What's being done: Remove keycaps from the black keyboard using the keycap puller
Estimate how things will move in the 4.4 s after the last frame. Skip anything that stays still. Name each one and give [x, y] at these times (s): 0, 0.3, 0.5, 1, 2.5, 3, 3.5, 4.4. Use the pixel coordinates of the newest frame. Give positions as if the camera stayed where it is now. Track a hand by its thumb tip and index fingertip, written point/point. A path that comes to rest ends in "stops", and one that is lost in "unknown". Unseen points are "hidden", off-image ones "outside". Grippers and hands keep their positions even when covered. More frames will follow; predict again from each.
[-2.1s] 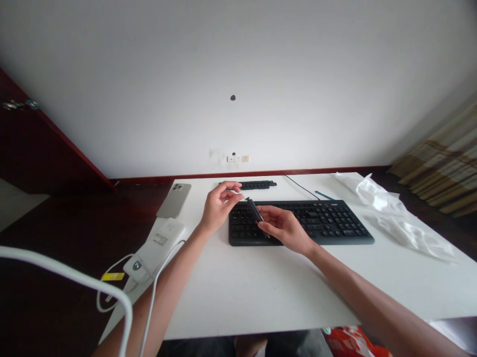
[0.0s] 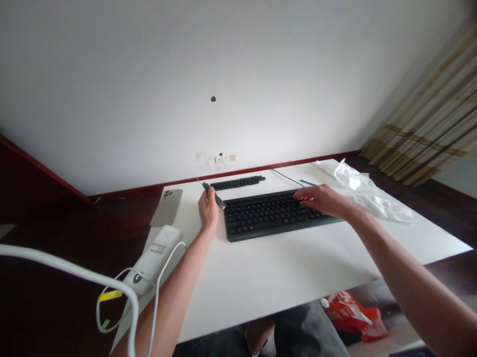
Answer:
black keycap puller: [214, 194] [215, 195] [214, 196] [216, 196] [214, 195] [235, 197] [225, 189] [238, 195]
left hand: [213, 187]/[216, 197] [214, 187]/[217, 197] [212, 186]/[215, 197] [213, 188]/[217, 196] [212, 186]/[216, 196] [230, 187]/[235, 193] [222, 184]/[226, 188] [235, 190]/[238, 193]
right hand: [302, 202]/[296, 200] [283, 182]/[279, 180] [268, 182]/[266, 181] [264, 182]/[262, 184] [266, 179]/[265, 178] [244, 205]/[238, 194] [243, 225]/[235, 223] [242, 232]/[225, 225]

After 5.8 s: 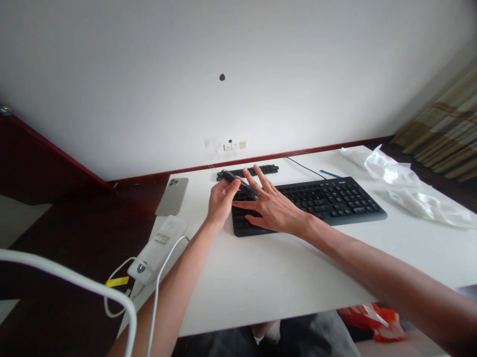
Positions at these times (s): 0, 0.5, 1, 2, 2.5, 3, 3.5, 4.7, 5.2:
black keycap puller: [240, 184] [240, 185] [241, 186] [234, 181] [235, 183] [241, 183] [257, 175] [270, 179] [267, 179]
left hand: [239, 179]/[242, 179] [238, 179]/[242, 183] [239, 178]/[243, 185] [233, 176]/[237, 182] [229, 176]/[236, 180] [234, 179]/[240, 179] [239, 182]/[239, 179] [232, 180]/[234, 187] [234, 186]/[236, 199]
right hand: [248, 215]/[230, 202] [248, 215]/[231, 204] [248, 214]/[232, 204] [250, 203]/[241, 177] [249, 219]/[265, 157] [250, 214]/[254, 162] [261, 178]/[261, 176] [257, 183]/[256, 182] [254, 183]/[254, 183]

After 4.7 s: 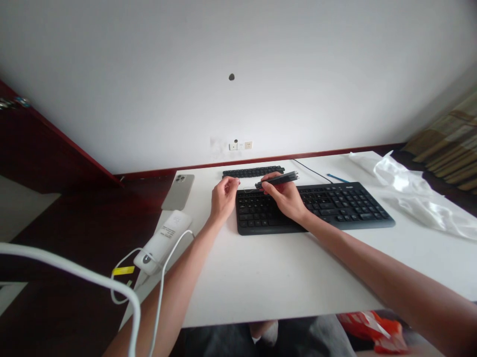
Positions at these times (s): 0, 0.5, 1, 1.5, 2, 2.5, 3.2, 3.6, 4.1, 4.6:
black keycap puller: [277, 179] [274, 179] [273, 178] [271, 192] [271, 191] [271, 192] [264, 197] [259, 196] [253, 189] [253, 185]
left hand: [239, 178]/[240, 185] [240, 184]/[242, 197] [247, 209]/[245, 207] [244, 212]/[245, 209] stops
right hand: [264, 182]/[263, 181] [260, 182]/[260, 182] [261, 183]/[260, 187] [257, 197]/[257, 194] [258, 197]/[259, 198] [257, 198]/[258, 198] [250, 208]/[252, 205] [251, 212]/[247, 205] [246, 207]/[247, 204] [245, 204]/[249, 204]

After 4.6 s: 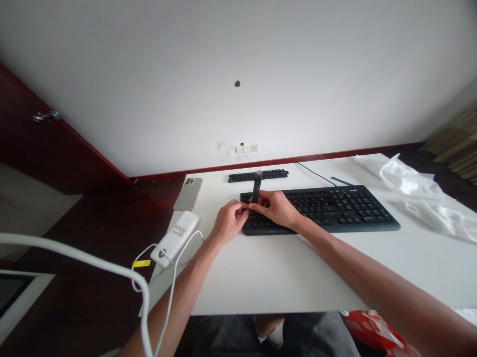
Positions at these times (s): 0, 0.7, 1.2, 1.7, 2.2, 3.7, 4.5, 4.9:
black keycap puller: [256, 188] [258, 195] [256, 201] [260, 188] [261, 187] [258, 191] [255, 208] [255, 201]
right hand: [249, 206]/[253, 206] [253, 205]/[253, 203] [252, 211]/[254, 209] [254, 196]/[263, 202] [255, 193]/[264, 195] [256, 204]/[257, 201] [254, 215]/[251, 210] [253, 212]/[255, 209]

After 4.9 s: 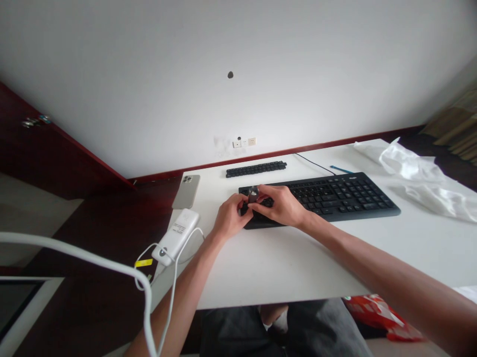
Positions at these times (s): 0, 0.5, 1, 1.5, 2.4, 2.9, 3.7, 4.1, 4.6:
black keycap puller: [253, 195] [256, 181] [254, 191] [253, 186] [256, 181] [247, 189] [252, 182] stops
right hand: [251, 206]/[253, 203] [251, 192]/[258, 192] [252, 203]/[254, 199] [251, 200]/[249, 196] [251, 194]/[255, 192] [246, 200]/[247, 196] [249, 195]/[252, 193] stops

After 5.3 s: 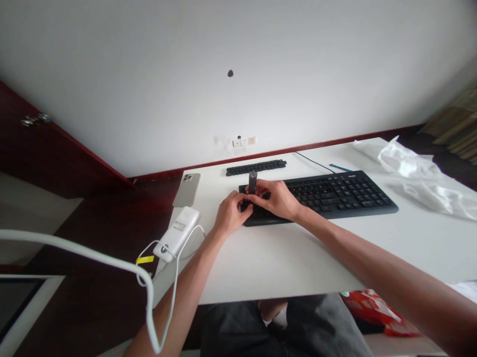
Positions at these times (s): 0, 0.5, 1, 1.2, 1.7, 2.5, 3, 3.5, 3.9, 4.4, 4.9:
black keycap puller: [252, 184] [260, 178] [267, 176] [273, 173] [271, 180] [283, 171] stops
black keycap: hidden hidden [251, 200] [247, 197] [240, 189] [250, 203] hidden hidden hidden hidden hidden
left hand: [249, 205]/[250, 203] [250, 206]/[251, 201] [248, 200]/[253, 200] [252, 201]/[252, 196] [242, 190]/[243, 192] [252, 205]/[254, 202] [253, 205]/[255, 203] [249, 205]/[251, 200] [248, 206]/[250, 202] [247, 205]/[250, 202] [250, 206]/[254, 200]
right hand: [249, 197]/[248, 194] [253, 186]/[255, 187] [255, 181]/[263, 184] [263, 175]/[264, 177] [262, 183]/[263, 179] [270, 171]/[272, 172] [270, 171]/[271, 172] stops

